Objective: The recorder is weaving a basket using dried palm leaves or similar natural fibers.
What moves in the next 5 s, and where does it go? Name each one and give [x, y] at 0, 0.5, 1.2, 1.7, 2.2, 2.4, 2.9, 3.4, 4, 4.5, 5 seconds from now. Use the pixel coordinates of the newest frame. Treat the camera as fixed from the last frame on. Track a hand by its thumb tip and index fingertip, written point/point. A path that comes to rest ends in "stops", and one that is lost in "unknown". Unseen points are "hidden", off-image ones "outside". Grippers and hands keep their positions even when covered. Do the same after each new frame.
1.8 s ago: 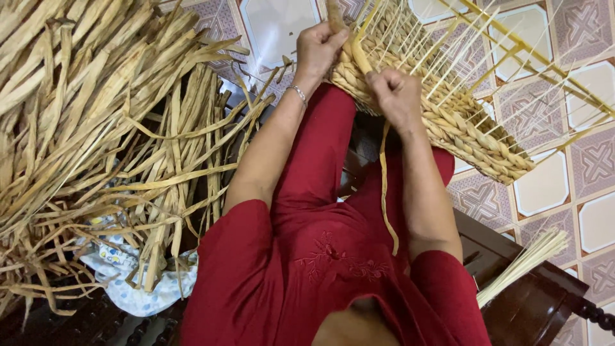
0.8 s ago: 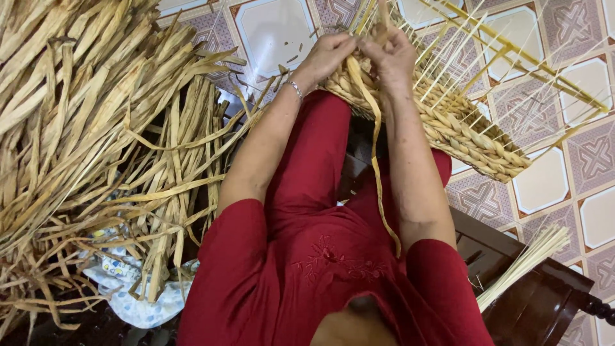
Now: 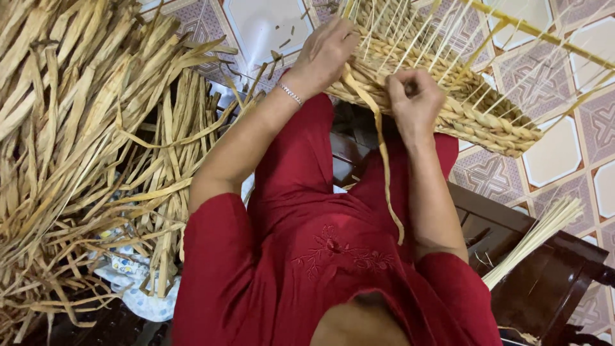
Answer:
woven basket with upright stakes: [437, 82] [432, 81] [439, 85] [443, 85] [441, 84] [443, 83] [444, 87] [442, 86] [450, 88] [446, 84] [415, 86]
long golden fiber strand: [382, 149] [402, 139] [379, 43] [420, 141] [385, 148] [382, 161] [376, 161] [371, 159] [378, 160] [376, 159] [366, 156]
left hand: [347, 44]/[353, 35] [339, 51]/[350, 47] [361, 78]/[346, 69] [353, 55]/[352, 53] [354, 51]/[354, 37] [347, 46]/[359, 34] [354, 60]/[366, 57] [367, 89]/[363, 75] [368, 80]/[364, 70] [364, 58]/[367, 53] [363, 54]/[377, 28]
right hand: [391, 80]/[396, 78] [380, 81]/[384, 79] [407, 34]/[409, 42] [385, 66]/[398, 60] [372, 91]/[382, 87] [372, 101]/[385, 69] [362, 101]/[376, 66] [381, 69]/[392, 76] [388, 72]/[393, 75] [378, 76]/[398, 89] [378, 80]/[396, 94]

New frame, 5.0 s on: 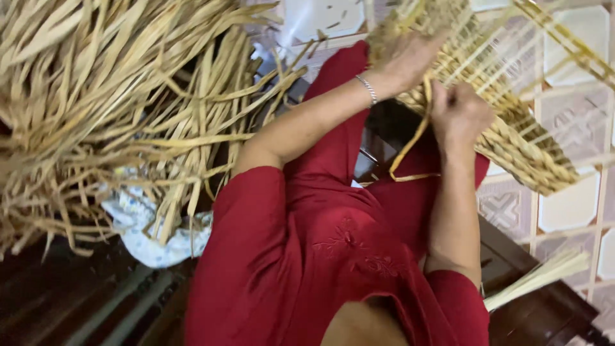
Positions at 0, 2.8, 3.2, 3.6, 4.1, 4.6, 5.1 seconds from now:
woven basket with upright stakes: [471, 96] [467, 64] [459, 71] [460, 67] [461, 72] [490, 74] [504, 72]
long golden fiber strand: [404, 154] [388, 126] [389, 128] [394, 128] [390, 138] [390, 138] [403, 139]
wide pale fiber strand: hidden hidden [181, 116] [202, 116] [249, 102] [568, 192] [513, 132]
left hand: [425, 52]/[447, 28] [447, 7]/outside [360, 14]/[358, 21] [276, 62]/[267, 55] [380, 76]/[379, 72] [415, 24]/[420, 13] [413, 49]/[415, 45]
right hand: [436, 81]/[450, 99] [476, 93]/[493, 71] [420, 49]/[416, 36] [426, 55]/[423, 37] [431, 71]/[421, 59] outside [434, 48]/[445, 55]

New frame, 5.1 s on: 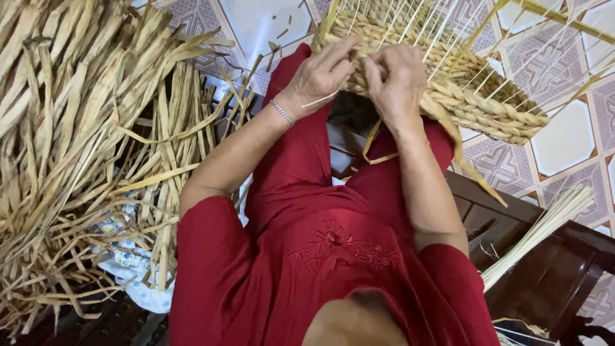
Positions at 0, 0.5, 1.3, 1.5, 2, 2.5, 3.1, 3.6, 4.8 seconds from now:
woven basket with upright stakes: [437, 69] [438, 72] [427, 69] [424, 65] [429, 70] [427, 71] [430, 71] [431, 73] [434, 77]
long golden fiber strand: [368, 146] [367, 150] [395, 50] [464, 130] [424, 180] hidden hidden hidden hidden
wide pale fiber strand: [452, 135] [436, 122] [397, 100] [407, 107] [390, 93] [394, 92] [405, 72] [405, 66] hidden
left hand: [346, 67]/[346, 64] [361, 41]/[365, 15] [367, 84]/[353, 62] [376, 46]/[361, 60] [363, 60]/[360, 59] [369, 48]/[375, 47] [387, 89]/[372, 71] [373, 68]/[375, 68] [377, 65]/[409, 47]
right hand: [367, 60]/[379, 65] [375, 70]/[385, 69] [412, 45]/[413, 49] [413, 65]/[416, 67] [391, 71]/[409, 73] [392, 108]/[409, 97] [422, 63]/[431, 67] [397, 66]/[418, 60] [432, 80]/[433, 65]

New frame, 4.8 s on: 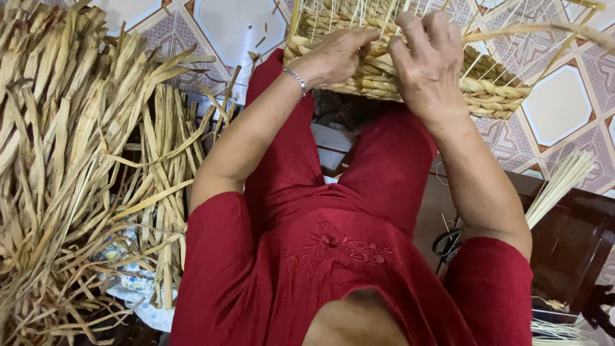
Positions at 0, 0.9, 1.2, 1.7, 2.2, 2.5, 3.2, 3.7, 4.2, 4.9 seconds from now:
woven basket with upright stakes: [408, 56] [406, 54] [405, 54] [409, 58] [394, 66] [390, 60] [385, 57] [385, 54] [399, 45] [399, 45]
wide pale fiber strand: hidden [406, 100] [400, 95] [384, 78] hidden hidden hidden hidden [398, 73] [398, 73]
long tan fiber strand: [149, 200] [149, 200] [149, 200] [149, 200] [149, 200] [149, 200] [132, 198] [156, 195] [166, 187] [362, 117]
left hand: [351, 53]/[379, 30] [372, 54]/[376, 37] [378, 64]/[366, 56] [370, 53]/[364, 51] [374, 42]/[381, 1] [365, 45]/[373, 13] [207, 85]/[198, 90] [234, 75]/[230, 74] [286, 123]/[289, 119] [274, 148]/[262, 152]
right hand: [404, 59]/[401, 44] [414, 52]/[409, 54] [397, 58]/[409, 57] [382, 57]/[404, 59] [387, 74]/[384, 67] [387, 79]/[381, 70] [381, 75]/[375, 66] [374, 71]/[370, 64] [314, 115]/[305, 100] [481, 84]/[483, 74]

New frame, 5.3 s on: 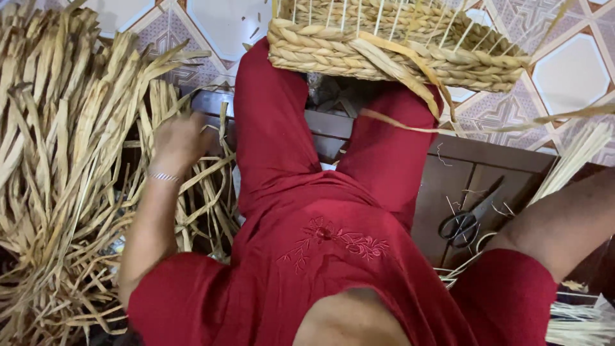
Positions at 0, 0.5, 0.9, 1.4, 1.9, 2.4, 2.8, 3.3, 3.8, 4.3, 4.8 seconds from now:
woven basket with upright stakes: [396, 43] [406, 47] [406, 52] [408, 53] [404, 56] [406, 55] [406, 54] stops
wide pale fiber strand: [399, 72] [391, 69] [385, 71] [383, 75] [382, 80] [404, 90] [399, 71] [403, 44] [393, 45] [408, 58] [407, 56]
long tan fiber strand: [390, 124] [439, 126] [427, 127] [417, 127] [412, 132] [435, 129] [432, 145] [429, 148] [424, 149] [425, 152] [427, 158]
left hand: [216, 137]/[204, 128] [371, 37]/[365, 20] [368, 44]/[364, 28] [362, 65]/[356, 60] [368, 42]/[365, 24] [357, 38]/[374, 7] [370, 51]/[378, 46] [394, 72]/[379, 57] [389, 66]/[372, 59] [380, 66]/[382, 46] [373, 59]/[384, 33]

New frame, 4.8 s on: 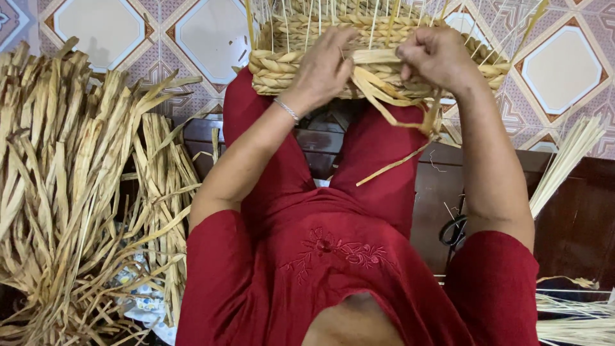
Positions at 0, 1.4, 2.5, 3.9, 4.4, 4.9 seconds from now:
long tan fiber strand: [404, 161] [426, 169] [440, 154] hidden hidden hidden
left hand: [347, 65]/[353, 38] [349, 62]/[356, 53] [363, 66]/[361, 61] [361, 51]/[374, 49] [372, 64]/[375, 57] [363, 47]/[365, 41]
right hand: [400, 47]/[401, 60] [385, 93]/[386, 70] [381, 55]/[396, 51] [407, 104]/[421, 92] [449, 31]/[452, 36] [387, 37]/[384, 25]

